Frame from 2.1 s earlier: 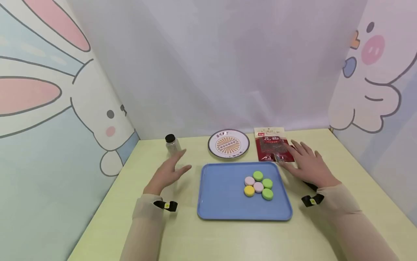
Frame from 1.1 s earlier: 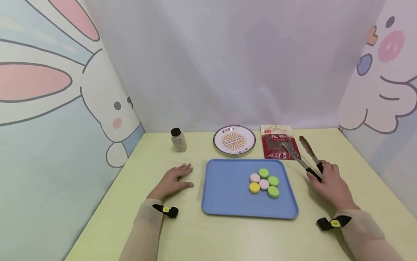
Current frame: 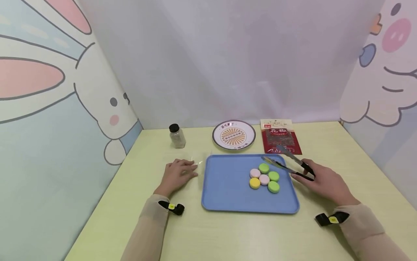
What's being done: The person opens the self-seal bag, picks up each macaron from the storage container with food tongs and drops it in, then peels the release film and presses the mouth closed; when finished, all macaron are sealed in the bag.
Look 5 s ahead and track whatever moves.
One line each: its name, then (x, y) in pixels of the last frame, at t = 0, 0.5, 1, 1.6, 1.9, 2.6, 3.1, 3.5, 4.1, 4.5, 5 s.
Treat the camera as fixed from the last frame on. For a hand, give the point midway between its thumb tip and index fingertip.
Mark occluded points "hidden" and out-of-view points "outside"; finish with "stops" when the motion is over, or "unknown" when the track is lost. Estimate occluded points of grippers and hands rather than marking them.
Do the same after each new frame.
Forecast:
metal food tongs with black handles: (291, 165) (289, 167) (289, 168) (289, 168) (289, 167) (289, 169) (288, 168) (289, 169) (293, 173) (288, 170) (285, 172)
clear self-seal bag: (189, 165) (178, 168) (179, 171) (180, 170) (181, 170) (179, 171) (179, 170) (180, 167) (184, 166) (188, 165) (198, 167)
left hand: (196, 171) (190, 167) (191, 169) (194, 167) (192, 164) (190, 166) (189, 166) (189, 167) (189, 163) (191, 162) (194, 161)
right hand: (300, 173) (298, 177) (297, 177) (296, 177) (296, 177) (296, 179) (296, 179) (296, 179) (302, 181) (298, 179) (296, 181)

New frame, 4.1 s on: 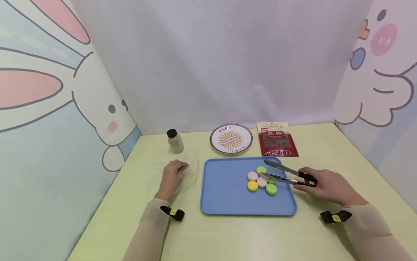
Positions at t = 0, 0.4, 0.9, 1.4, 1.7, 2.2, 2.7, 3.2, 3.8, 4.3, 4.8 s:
metal food tongs with black handles: (289, 175) (285, 172) (282, 174) (283, 172) (281, 175) (286, 171) (264, 168) (214, 166) (274, 179) (280, 206) (272, 193)
clear self-seal bag: (182, 170) (186, 170) (196, 171) stops
green macaron: (261, 170) (261, 170) (263, 167) (260, 171) (260, 171) (268, 162) (242, 157) (194, 173) stops
green macaron: (271, 189) (271, 189) (271, 189) (271, 189) (271, 189) (271, 189) (271, 189) (271, 189) (271, 189) (271, 189) (277, 180)
pink macaron: (262, 183) (262, 183) (262, 183) (262, 183) (262, 183) (262, 183) (262, 183) (262, 183) (262, 183) (262, 183) (262, 174)
green macaron: (271, 181) (271, 181) (271, 181) (271, 181) (271, 181) (271, 181) (271, 181) (271, 181) (271, 181) (271, 181) (271, 171)
right hand: (299, 183) (295, 181) (293, 183) (292, 181) (292, 183) (296, 180) (273, 178) (224, 175) (283, 186) (293, 208) (281, 200)

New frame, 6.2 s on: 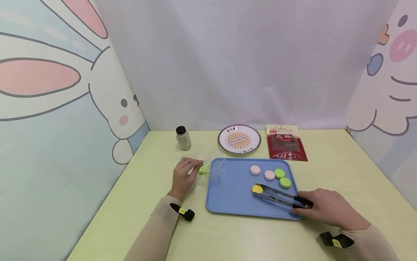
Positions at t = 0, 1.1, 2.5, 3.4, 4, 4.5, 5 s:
metal food tongs with black handles: (283, 198) (250, 169) (224, 167) (235, 170) (300, 180) (305, 185) (312, 190)
clear self-seal bag: (204, 170) (201, 171) (196, 171) (196, 173) (200, 174) stops
yellow macaron: (257, 189) (232, 160) (208, 164) (203, 182) stops
right hand: (299, 213) (265, 184) (237, 178) (249, 178) (313, 195) (321, 201) (333, 207)

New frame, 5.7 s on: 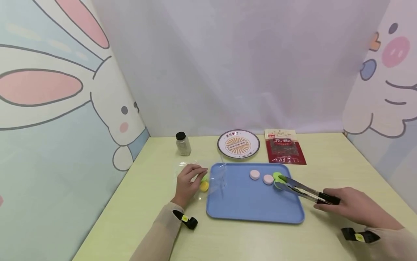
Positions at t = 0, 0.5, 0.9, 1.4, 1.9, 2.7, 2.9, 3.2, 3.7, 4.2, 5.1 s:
metal food tongs with black handles: (306, 191) (305, 192) (299, 196) (299, 195) (288, 190) (224, 185) stops
green macaron: (280, 182) (276, 186) (276, 186) (273, 186) (263, 179) (207, 179) (207, 178) (205, 178) stops
right hand: (323, 207) (325, 210) (320, 212) (313, 209) (303, 206) (236, 197) (235, 196) stops

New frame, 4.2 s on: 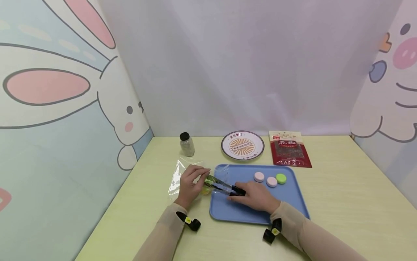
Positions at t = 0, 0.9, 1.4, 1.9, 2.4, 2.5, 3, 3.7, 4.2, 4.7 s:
metal food tongs with black handles: (225, 186) (225, 185) (230, 185) (271, 186) (273, 198) (275, 195) (273, 198) (269, 204) (269, 197) (271, 195)
pink macaron: (259, 177) (259, 177) (259, 177) (259, 177) (259, 177) (259, 177) (258, 179) (249, 186) (249, 187) (249, 182)
right hand: (234, 200) (236, 200) (243, 200) (283, 206) (291, 220) (292, 218) (289, 219) (283, 219) (284, 216) (286, 215)

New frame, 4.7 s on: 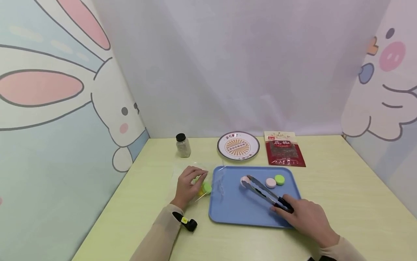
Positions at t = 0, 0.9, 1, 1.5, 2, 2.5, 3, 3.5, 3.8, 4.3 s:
metal food tongs with black handles: (267, 194) (265, 194) (264, 192) (261, 192) (246, 186) (222, 181) stops
pink macaron: (245, 181) (242, 179) (242, 179) (242, 179) (226, 175) (207, 175) (206, 173) (207, 174) (207, 178) (207, 178)
right hand: (281, 214) (280, 213) (277, 211) (274, 211) (259, 203) (234, 196) stops

